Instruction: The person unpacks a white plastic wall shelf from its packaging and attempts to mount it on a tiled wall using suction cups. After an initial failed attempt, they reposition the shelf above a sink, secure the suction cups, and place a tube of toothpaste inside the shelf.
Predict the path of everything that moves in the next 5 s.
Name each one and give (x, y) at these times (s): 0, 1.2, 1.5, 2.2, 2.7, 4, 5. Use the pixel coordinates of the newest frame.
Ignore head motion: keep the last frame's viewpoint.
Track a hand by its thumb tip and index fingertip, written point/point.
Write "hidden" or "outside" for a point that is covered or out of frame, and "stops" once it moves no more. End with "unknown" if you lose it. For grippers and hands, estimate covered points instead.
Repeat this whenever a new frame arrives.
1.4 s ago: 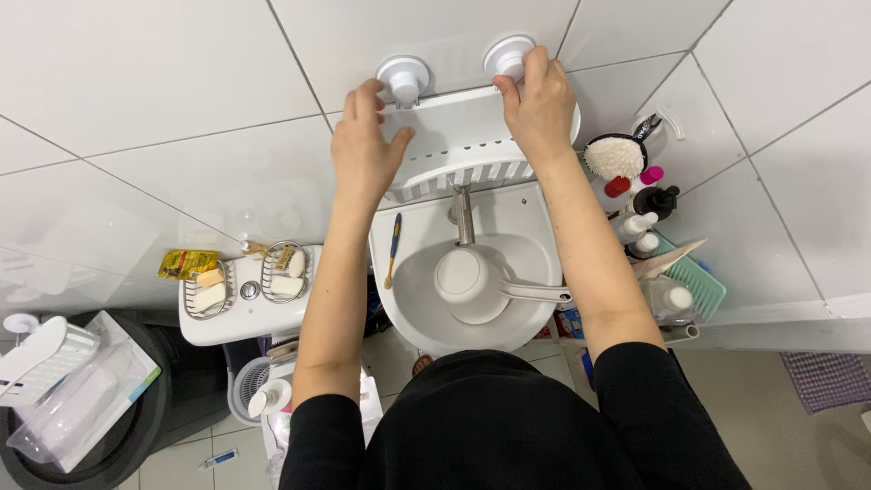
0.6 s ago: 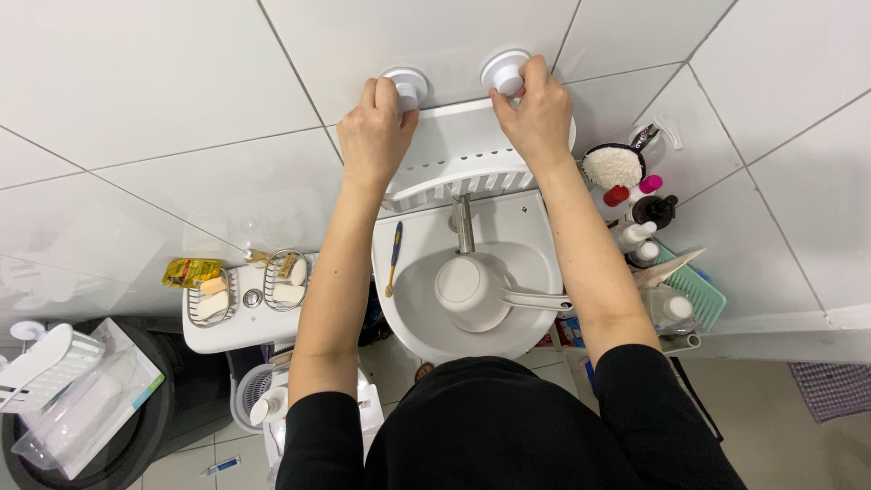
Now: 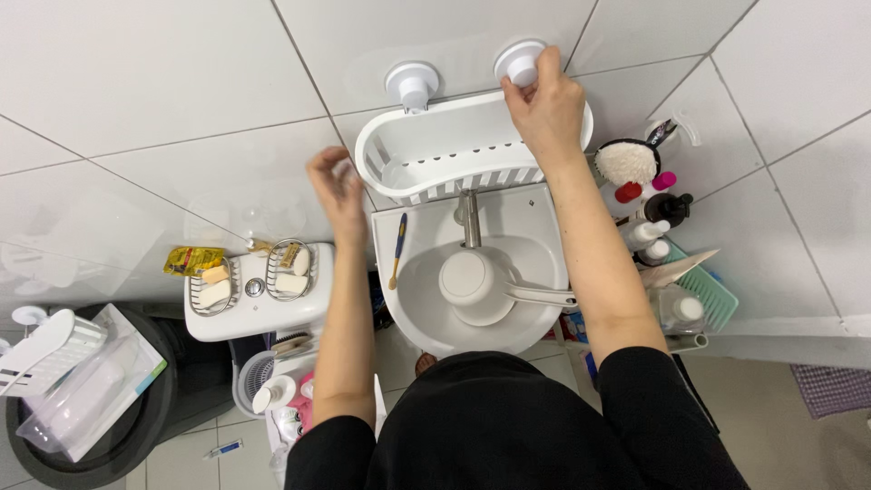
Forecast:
white plastic shelf basket with suction cups: (472, 144) (479, 146) (477, 146) (475, 148) (473, 148) (481, 166) (475, 219)
left hand: (362, 171)/(335, 149) (402, 187)/(384, 144) (401, 187)/(382, 146) (399, 184)/(380, 144) (396, 183)/(379, 141) (406, 203)/(389, 163) (396, 269)/(386, 224)
right hand: (506, 77)/(534, 68) (512, 79)/(531, 71) (519, 86)/(530, 58) (514, 91)/(527, 79) (500, 91)/(545, 72) (517, 111)/(537, 96) (568, 218)/(601, 191)

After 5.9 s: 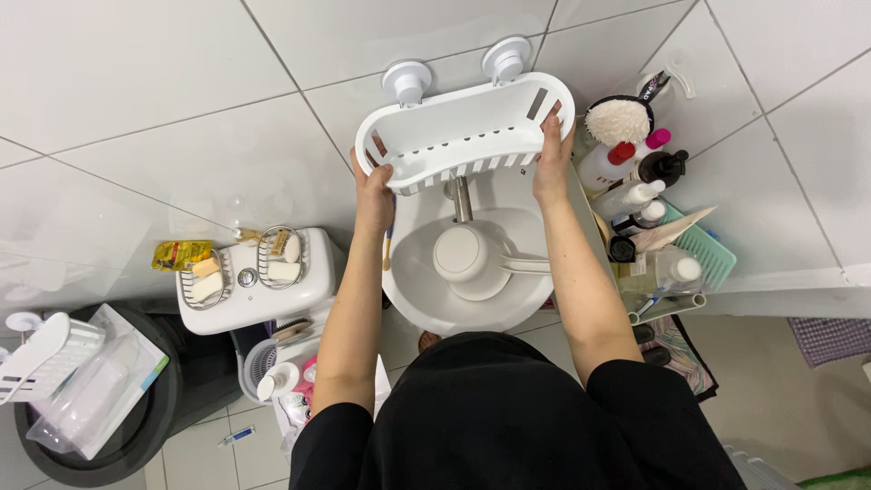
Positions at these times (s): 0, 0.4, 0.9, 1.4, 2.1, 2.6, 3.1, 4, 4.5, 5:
white plastic shelf basket with suction cups: (464, 133) (459, 127) (461, 96) (461, 89) (465, 117) (404, 209) (346, 224) (314, 244) (337, 242) (395, 145)
left hand: (386, 172)/(370, 137) (380, 164)/(366, 135) (369, 134)/(353, 102) (366, 120)/(345, 94) (368, 170)/(356, 119) (357, 213)/(378, 190) (328, 233)/(352, 205) (297, 271)/(305, 246) (318, 246)/(314, 222) (314, 212)/(328, 186)
right hand: (555, 118)/(557, 97) (548, 113)/(550, 92) (568, 84)/(567, 60) (577, 70)/(568, 47) (561, 113)/(566, 81) (477, 268)/(517, 239) (430, 352)/(412, 296) outside/(221, 447) (425, 335)/(439, 264) (516, 145)/(493, 131)

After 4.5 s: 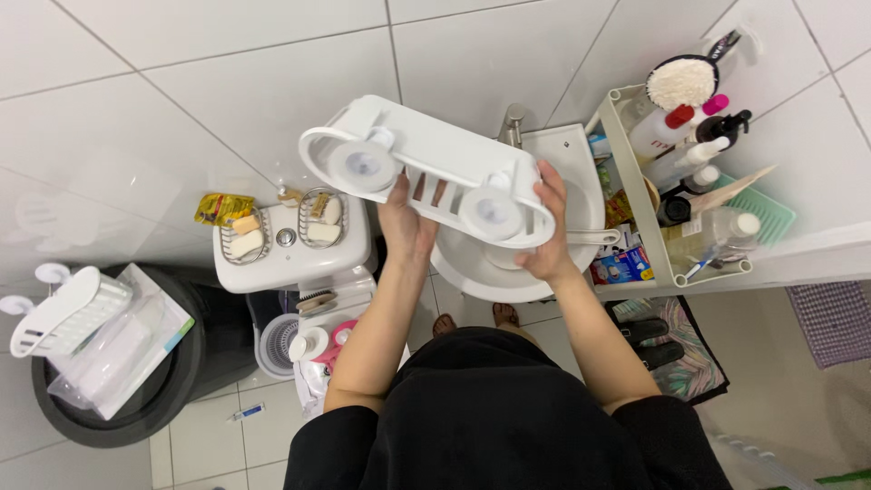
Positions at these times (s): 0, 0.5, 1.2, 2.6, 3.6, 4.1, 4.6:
white plastic shelf basket with suction cups: (429, 166) (485, 80) (511, 18) (515, 8) stops
left hand: (401, 177)/(394, 157) (400, 143)/(409, 124) (422, 37)/(383, 0) (465, 65)/(411, 1) (465, 48)/(410, 5) stops
right hand: (523, 250)/(537, 183) (608, 81)/(580, 72) outside outside outside stops

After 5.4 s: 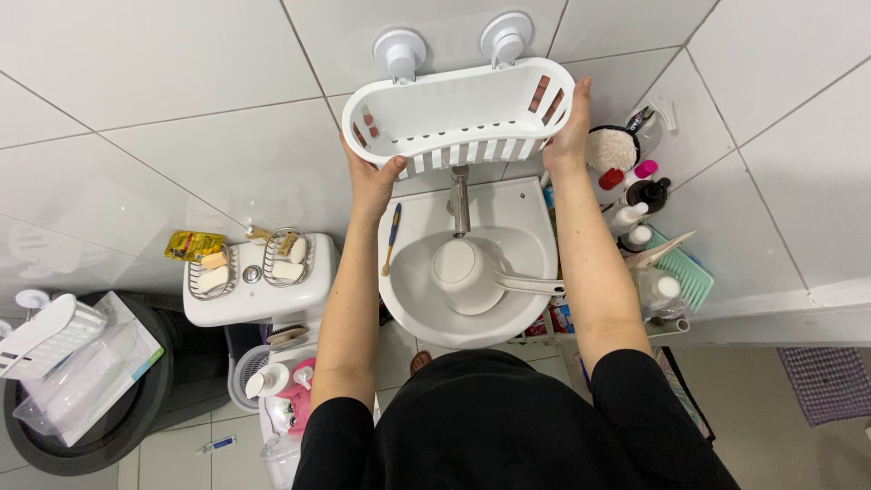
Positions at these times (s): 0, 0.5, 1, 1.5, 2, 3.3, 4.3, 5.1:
white plastic shelf basket with suction cups: (457, 116) (458, 119) (459, 122) (456, 121) (451, 116) (445, 100) (443, 104) (442, 109)
left hand: (408, 159)/(362, 118) (409, 159)/(364, 120) (410, 159)/(364, 118) (406, 161)/(358, 115) (406, 155)/(354, 114) (403, 141)/(354, 103) stops
right hand: (590, 82)/(545, 76) (514, 106)/(520, 99) (495, 56)/(518, 58) (497, 48)/(517, 57) (494, 42)/(513, 49) (486, 30)/(511, 33) (490, 49)/(496, 37) (479, 53)/(509, 43)

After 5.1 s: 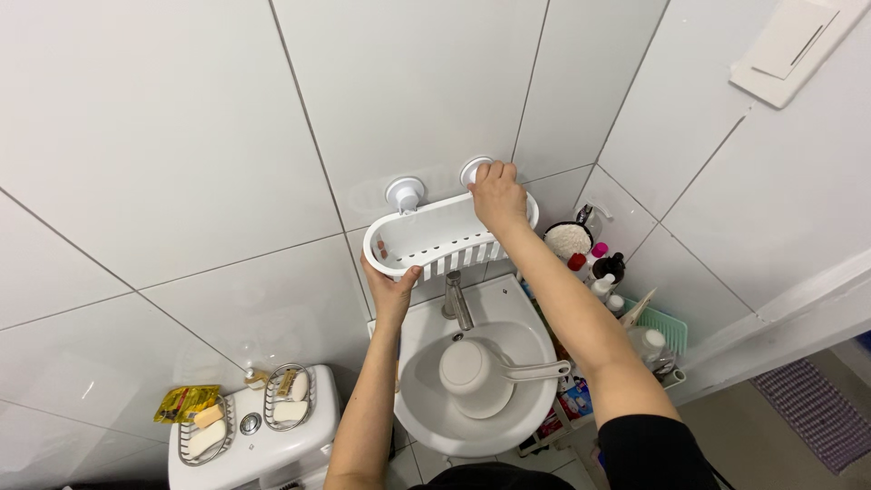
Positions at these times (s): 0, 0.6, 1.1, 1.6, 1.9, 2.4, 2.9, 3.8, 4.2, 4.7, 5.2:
right hand: (469, 188)/(491, 177) (472, 180)/(494, 178) (468, 181)/(494, 179) (470, 176)/(491, 182) (476, 168)/(491, 179) (484, 161)/(493, 178) (468, 174)/(497, 146) (468, 196)/(483, 172) (405, 210)/(426, 197) (406, 195)/(422, 207) (404, 209)/(429, 207)

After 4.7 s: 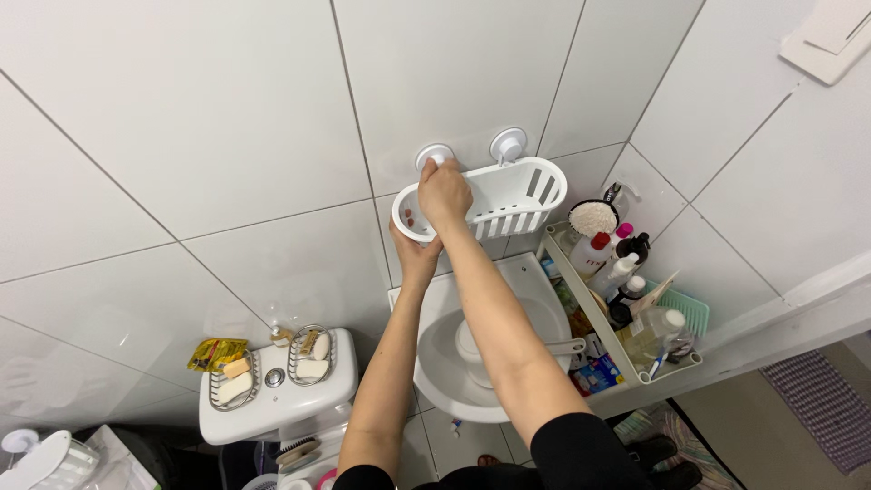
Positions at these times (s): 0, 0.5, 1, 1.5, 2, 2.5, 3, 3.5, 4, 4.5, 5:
white plastic shelf basket with suction cups: (479, 199) (479, 203) (479, 200) (478, 202) (479, 210) (502, 224) (496, 226) (491, 228) (493, 227) stops
left hand: (450, 232)/(402, 207) (451, 235)/(402, 208) (450, 233)/(403, 208) (451, 235)/(403, 208) (435, 251)/(392, 211) (450, 212)/(439, 215) (447, 177)/(463, 207) (432, 177)/(452, 196) (442, 174)/(451, 196) (455, 176)/(450, 193) (463, 186)/(436, 200)
right hand: (429, 160)/(443, 174) (426, 173)/(450, 173) (429, 161)/(447, 173) (417, 171)/(452, 165) (422, 177)/(453, 166) (449, 193)/(470, 182) (470, 190)/(468, 180) (471, 194)/(467, 186) (470, 192)/(464, 181) (481, 203)/(477, 182) (521, 179)/(545, 176)

